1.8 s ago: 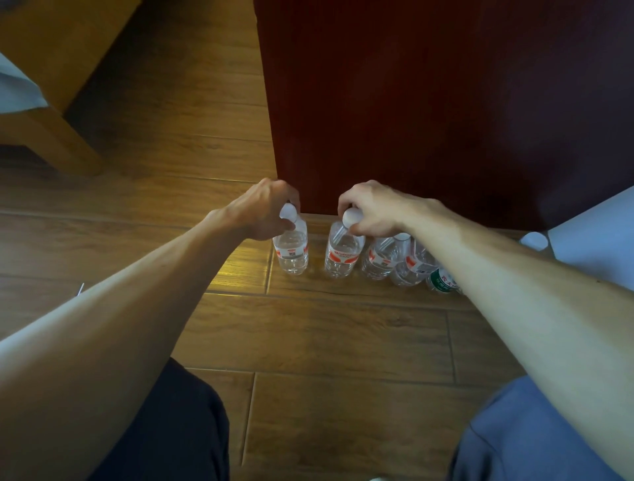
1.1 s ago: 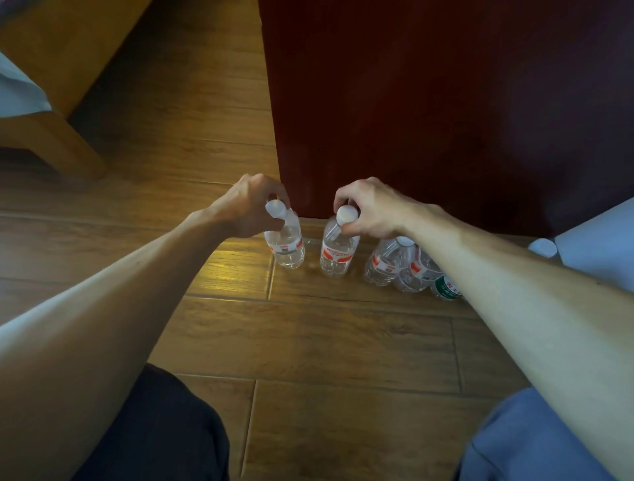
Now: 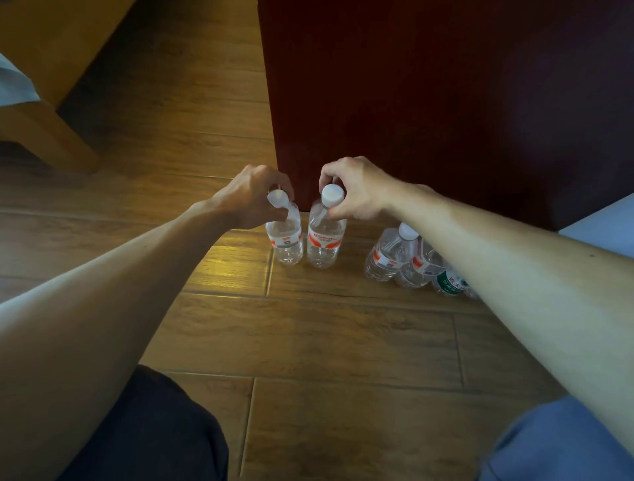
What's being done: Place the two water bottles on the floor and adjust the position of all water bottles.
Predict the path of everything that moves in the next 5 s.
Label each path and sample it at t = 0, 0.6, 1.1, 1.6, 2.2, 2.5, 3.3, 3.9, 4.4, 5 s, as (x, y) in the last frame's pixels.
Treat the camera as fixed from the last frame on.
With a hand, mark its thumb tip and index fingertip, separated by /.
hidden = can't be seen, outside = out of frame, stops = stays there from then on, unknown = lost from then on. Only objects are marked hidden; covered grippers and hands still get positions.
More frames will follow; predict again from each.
clear water bottle with white cap and red label: (285, 232) (285, 239) (285, 230) (289, 235) (291, 224) (294, 221) stops
clear water bottle with white cap and red label: (326, 231) (326, 233) (330, 227) (329, 233) (335, 226) (339, 227) (339, 232) (331, 220) (328, 222) (326, 221)
left hand: (281, 212)/(290, 201) (289, 207)/(292, 206) (299, 201)/(292, 197) (291, 218)/(299, 206) (286, 206)/(294, 195) (287, 203)/(295, 188) (291, 206)/(296, 182) (288, 202)/(299, 177) (295, 201)/(299, 184) (288, 205)/(296, 186)
right hand: (328, 217)/(324, 197) (334, 216)/(320, 200) (331, 206)/(325, 197) (337, 212)/(327, 205) (345, 208)/(330, 204) (349, 208)/(333, 203) (338, 203)/(340, 189) (329, 199)/(328, 184) (329, 207)/(327, 194) (328, 206)/(324, 194)

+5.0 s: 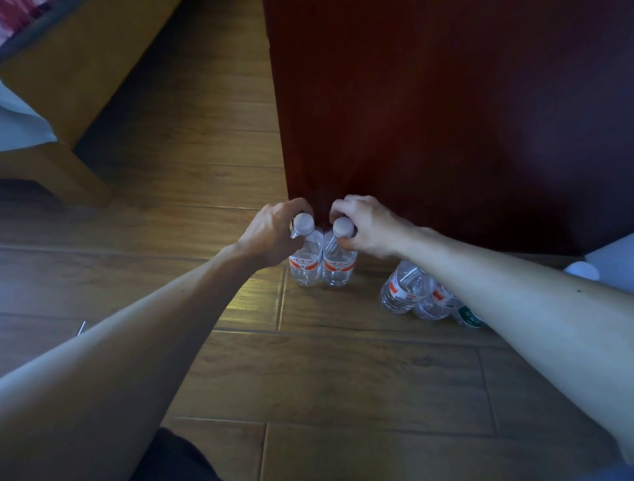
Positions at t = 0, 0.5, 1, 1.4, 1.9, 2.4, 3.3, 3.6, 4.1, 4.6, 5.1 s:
clear water bottle with white cap and red label: (340, 256) (352, 260) stops
clear water bottle with white cap and red label: (406, 287) (406, 287) (406, 287) (406, 287) (406, 287) (409, 284) (384, 277) (377, 272) stops
clear water bottle with white cap and red label: (439, 299) (439, 299) (439, 299) (439, 299) (460, 288) (459, 291) (449, 289) (436, 280) (426, 276) stops
left hand: (300, 239)/(308, 220) (326, 233)/(327, 196) (439, 260)/(429, 222) (468, 272)/(458, 239) (445, 271)/(455, 249) (421, 271)/(432, 267) (406, 261)/(401, 248) (405, 256)/(387, 239) (405, 254)/(386, 239) (410, 248)/(387, 237) (395, 257)/(403, 236)
right hand: (341, 239)/(337, 227) (349, 247)/(344, 211) (466, 267)/(457, 219) (518, 288)/(506, 244) (481, 279)/(474, 250) (461, 271)/(475, 262) (464, 277)/(465, 262) (450, 270)/(446, 252) (437, 265)/(431, 242) (437, 263)/(428, 247) (433, 262)/(422, 237)

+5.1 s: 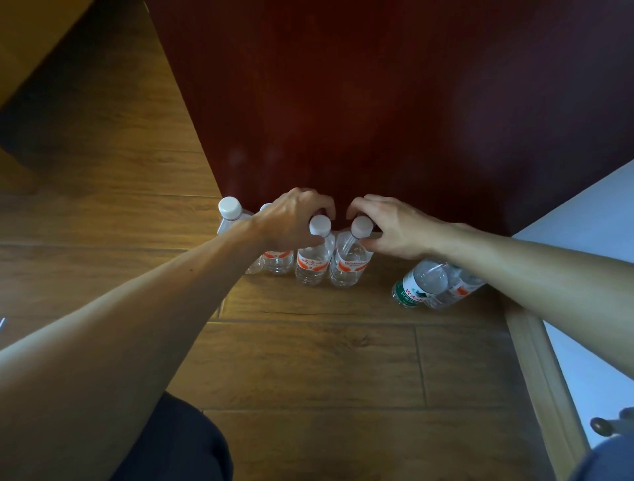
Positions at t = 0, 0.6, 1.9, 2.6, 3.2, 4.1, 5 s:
clear water bottle with white cap and red label: (314, 255) (315, 254) (313, 242) (312, 242) (312, 243) (312, 242) (315, 225)
clear water bottle with white cap and red label: (352, 255) (352, 256) (350, 247) (347, 249) (348, 246) (344, 241) (351, 235)
left hand: (322, 240)/(331, 218) (318, 237)/(326, 223) (315, 219)/(322, 204) (319, 221)/(325, 190) (318, 217)/(320, 200) (309, 222)/(318, 207) (372, 252)/(392, 215)
right hand: (358, 243)/(349, 219) (348, 233)/(357, 221) (366, 227)/(348, 218) (340, 226)/(347, 209) (366, 225)/(356, 218) (359, 221)/(345, 211) (419, 231)/(408, 188)

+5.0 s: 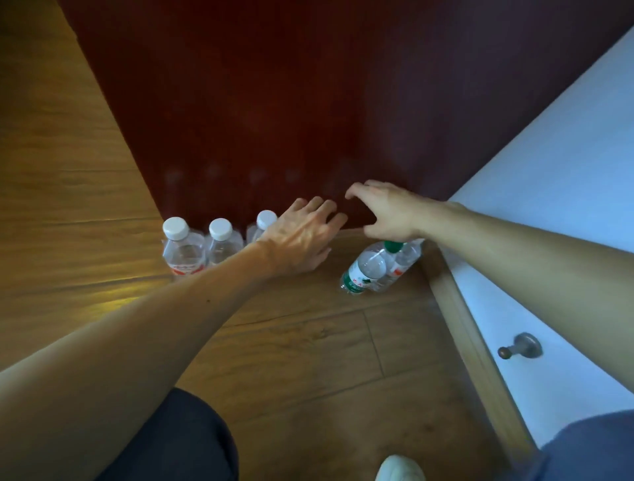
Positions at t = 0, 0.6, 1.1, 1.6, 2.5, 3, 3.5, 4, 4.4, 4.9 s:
water bottle with green cap and green label: (369, 268) (369, 268) (369, 268) (369, 268) (368, 267) (361, 256) (338, 251) (327, 252) (312, 267) (294, 275)
clear water bottle with white cap and red label: (401, 262) (401, 262) (401, 262) (401, 262) (407, 258) (409, 257) (400, 249) (387, 234) (376, 239) (369, 238)
left hand: (324, 251)/(335, 216) (375, 256)/(379, 220) (414, 268)/(417, 216) (411, 243)/(408, 219) (394, 254)/(395, 239) (383, 239)/(384, 226) (356, 230)/(359, 220) (341, 229)/(344, 220) (328, 248)/(331, 235) (305, 260)/(309, 245)
right hand: (361, 227)/(346, 191) (454, 249)/(443, 224) (412, 235)/(401, 201) (416, 245)/(400, 218) (422, 244)/(419, 238) (415, 244)/(410, 238) (402, 236)/(395, 227) (377, 220)/(369, 210) (362, 217)/(353, 214) (343, 215)/(334, 209)

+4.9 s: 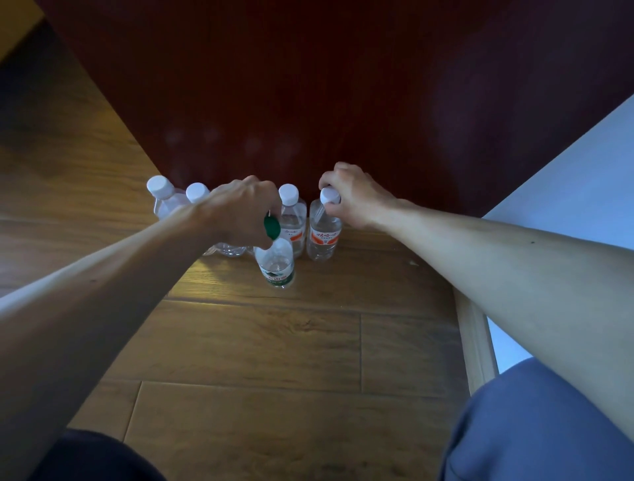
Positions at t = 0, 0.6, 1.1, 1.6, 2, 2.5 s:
water bottle with green cap and green label: (275, 256) (284, 255) (304, 257) (357, 255) (376, 239) (365, 226)
clear water bottle with white cap and red label: (324, 226) (322, 225) (348, 236) stops
left hand: (266, 239)/(277, 225) (278, 239)/(286, 222) (307, 235)/(315, 222) (364, 236)/(370, 226) (381, 218)/(388, 212) (374, 203)/(380, 184)
right hand: (330, 200)/(324, 192) (327, 194)/(319, 189) (335, 201)/(332, 175) (398, 213)/(382, 209) (418, 226)/(404, 219) (420, 239)/(407, 241)

